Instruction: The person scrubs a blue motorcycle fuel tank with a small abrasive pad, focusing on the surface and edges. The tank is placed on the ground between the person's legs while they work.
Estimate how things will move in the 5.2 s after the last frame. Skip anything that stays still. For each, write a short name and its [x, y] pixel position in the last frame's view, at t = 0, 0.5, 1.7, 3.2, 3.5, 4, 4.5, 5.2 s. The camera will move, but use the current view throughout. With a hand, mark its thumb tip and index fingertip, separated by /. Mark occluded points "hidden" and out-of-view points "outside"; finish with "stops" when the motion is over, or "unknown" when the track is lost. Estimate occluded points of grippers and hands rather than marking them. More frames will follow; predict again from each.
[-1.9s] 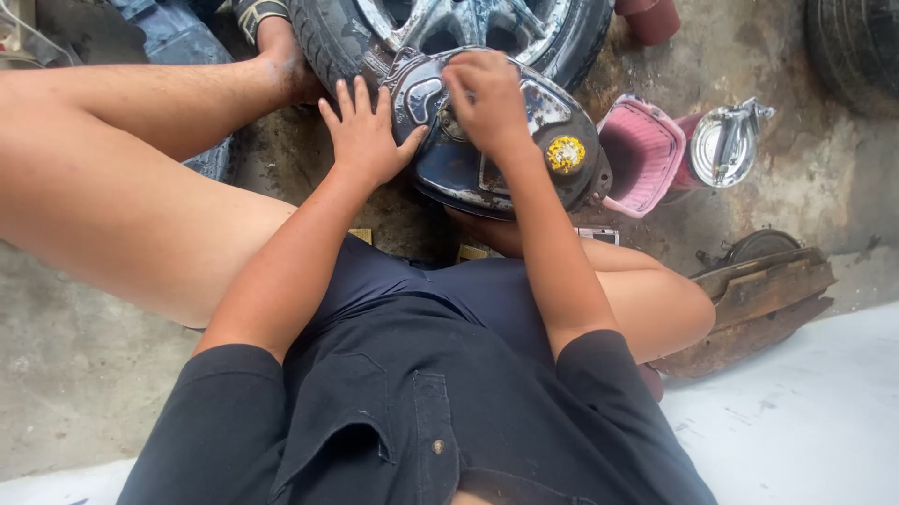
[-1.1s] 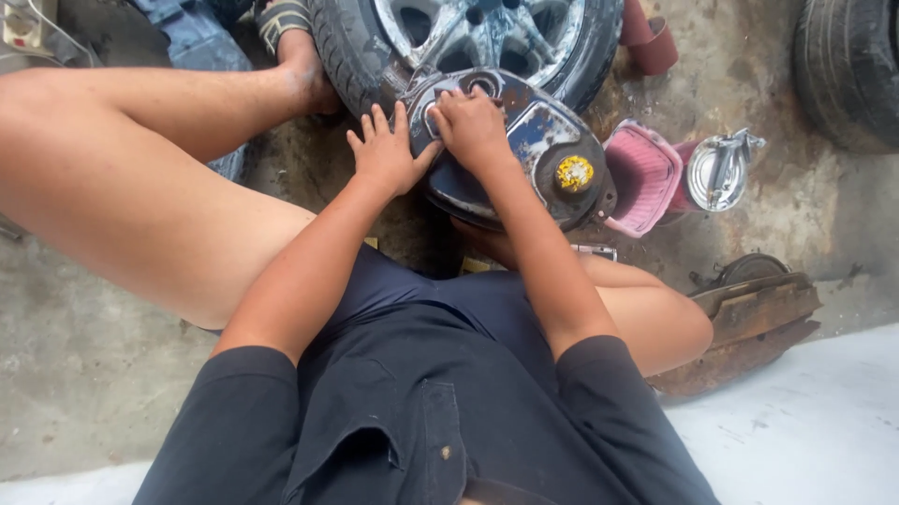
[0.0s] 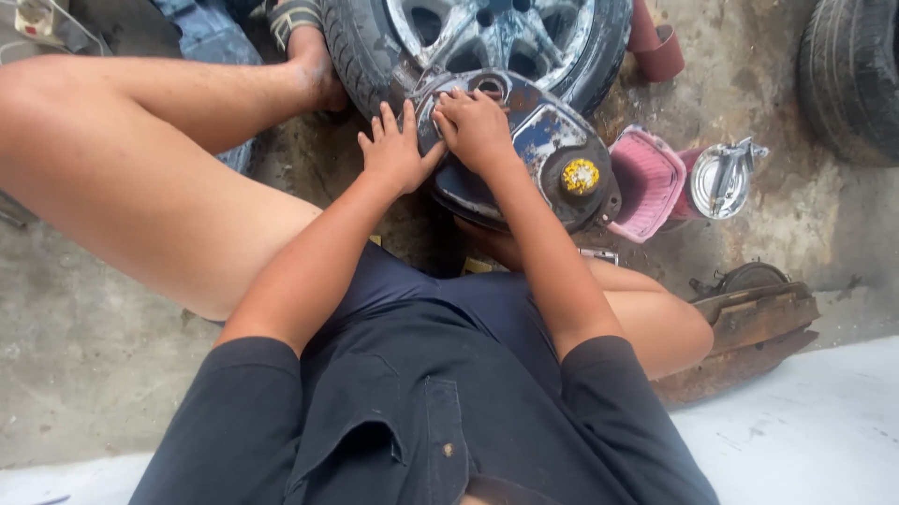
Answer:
reddish-brown sandpaper piece: [452, 97] [455, 91] [544, 75] [462, 94] [463, 100] [463, 105] [469, 117] [469, 117]
left hand: [449, 140]/[407, 101] [451, 138]/[407, 100] [453, 137]/[448, 95] [423, 173]/[444, 136] [432, 165]/[443, 135] [437, 156]/[416, 111] stops
right hand: [436, 112]/[440, 111] [438, 115]/[437, 99] [541, 74]/[543, 55] [434, 120]/[432, 112] [436, 124]/[438, 114] [432, 130]/[436, 108] [441, 140]/[441, 123] [434, 141]/[441, 122]

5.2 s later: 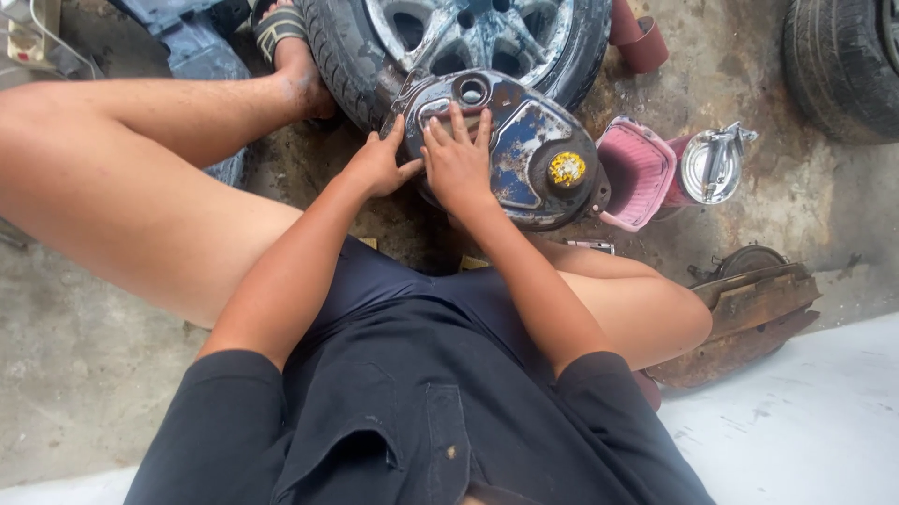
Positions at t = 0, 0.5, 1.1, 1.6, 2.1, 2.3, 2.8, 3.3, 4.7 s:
reddish-brown sandpaper piece: [452, 121] [453, 121] [452, 104] [450, 101] [451, 92] [451, 114] [451, 105] stops
right hand: [419, 146]/[425, 127] [418, 147]/[423, 127] [420, 125]/[424, 101] [424, 132]/[430, 114] [422, 115]/[423, 100] [428, 147]/[431, 133] [422, 133]/[424, 114] [421, 143]/[428, 103] [422, 125]/[430, 112]

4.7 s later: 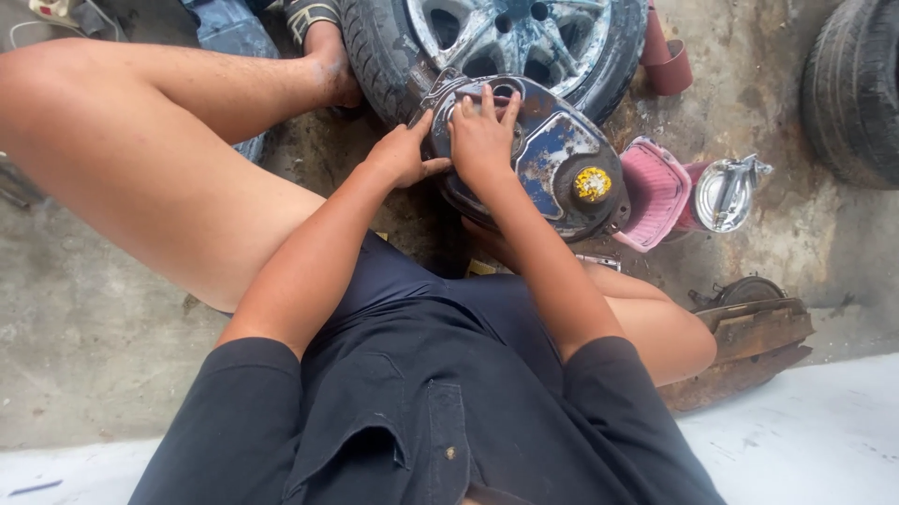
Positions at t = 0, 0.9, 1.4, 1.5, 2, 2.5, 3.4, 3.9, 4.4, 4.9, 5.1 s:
reddish-brown sandpaper piece: [480, 104] [539, 65] [655, 141] [689, 150] [639, 134] [475, 104] [479, 112] [477, 116] [479, 116] [473, 114] [480, 117]
left hand: [454, 162]/[430, 108] [451, 157]/[448, 107] [442, 152]/[453, 120] [436, 155]/[451, 126] [415, 166]/[453, 116] [450, 161]/[448, 173] [458, 161]/[427, 117] [455, 164]/[423, 117] [456, 163]/[431, 111] stops
right hand: [449, 124]/[458, 112] [552, 40]/[533, 41] [705, 150]/[678, 129] [736, 161]/[706, 132] [654, 127]/[668, 112] [451, 128]/[452, 115] [447, 135]/[448, 114] [445, 141]/[447, 116] [446, 141]/[449, 116] [443, 136]/[442, 115] [449, 138]/[451, 125]

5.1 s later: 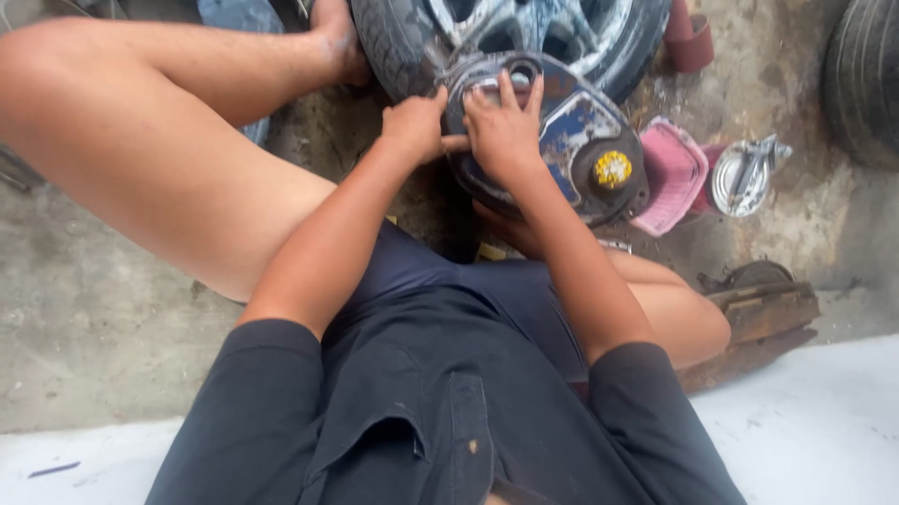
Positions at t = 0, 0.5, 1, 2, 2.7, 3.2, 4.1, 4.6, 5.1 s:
reddish-brown sandpaper piece: [499, 95] [503, 92] [499, 86] [504, 88] [503, 92] [559, 77] [585, 116] [505, 94] [500, 92]
left hand: [469, 144]/[445, 84] [479, 140]/[445, 86] [477, 138]/[447, 91] [483, 136]/[446, 88] [484, 139]/[446, 89] [482, 153]/[475, 76] [511, 183]/[479, 121] [514, 214]/[480, 149] [497, 211]/[492, 184]
right hand: [465, 118]/[467, 104] [472, 117]/[477, 105] [470, 110]/[471, 93] [483, 117]/[483, 96] [482, 109]/[482, 97] [576, 52]/[563, 38] [594, 109]/[596, 87] [475, 129]/[474, 111] [463, 126]/[465, 90]

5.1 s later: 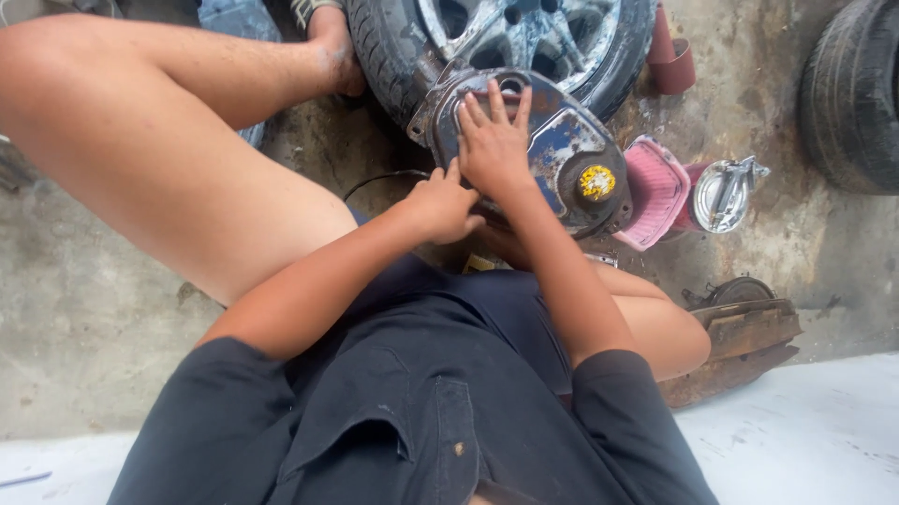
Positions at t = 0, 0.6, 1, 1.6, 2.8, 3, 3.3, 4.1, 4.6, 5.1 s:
reddish-brown sandpaper piece: [489, 105] [486, 108] [488, 118] [481, 112] [487, 118] [486, 92] [490, 95] [520, 75] [567, 123] [561, 124]
left hand: [483, 220]/[480, 194] [441, 129]/[416, 120] [442, 129]/[417, 117] [443, 130]/[414, 101] [446, 128]/[416, 99] [443, 131]/[416, 102] [446, 130]/[418, 103] [450, 115]/[428, 104] [467, 111]/[435, 88] [462, 131]/[434, 80]
right hand: [452, 136]/[455, 103] [453, 135]/[457, 101] [454, 141]/[457, 111] [446, 133]/[454, 101] [456, 143]/[455, 110] [455, 111]/[458, 86] [459, 117]/[462, 89] [512, 77]/[516, 45] [610, 128]/[596, 106] [581, 122]/[582, 109]

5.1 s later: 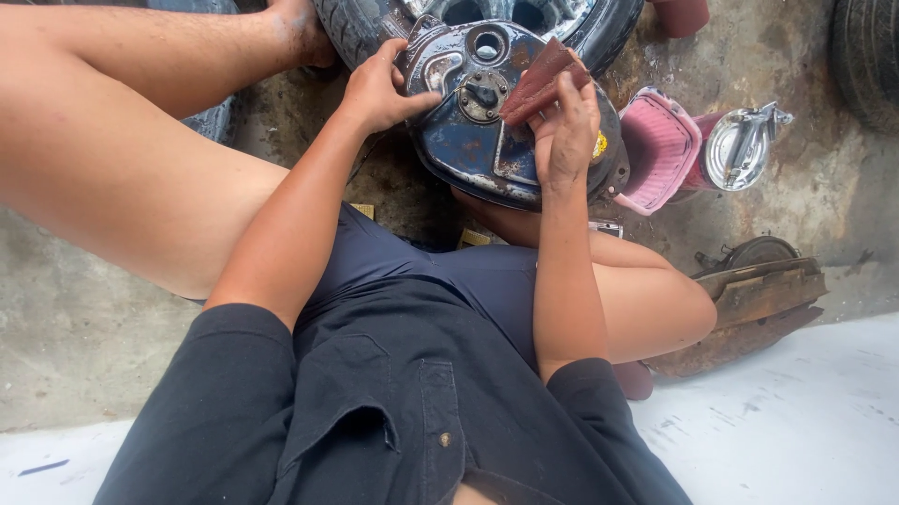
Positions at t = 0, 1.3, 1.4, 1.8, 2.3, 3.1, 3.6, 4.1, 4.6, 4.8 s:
reddish-brown sandpaper piece: [542, 81] [424, 67] [432, 78] [426, 75] [434, 82] [420, 74] [421, 74] [411, 67] [414, 63] [419, 64]
left hand: [438, 97]/[404, 42] [445, 64]/[406, 83] [449, 80]/[410, 96] [442, 75]/[409, 90] [452, 81]/[411, 96] [441, 79]/[402, 89] [444, 81]/[409, 88] [434, 66]/[393, 83] [444, 67]/[395, 82] [446, 67]/[399, 82]
right hand: [564, 76]/[566, 62] [666, 87]/[639, 74] [664, 80]/[637, 68] [661, 80]/[625, 70] [660, 79]/[624, 69] [657, 81]/[621, 72] stops

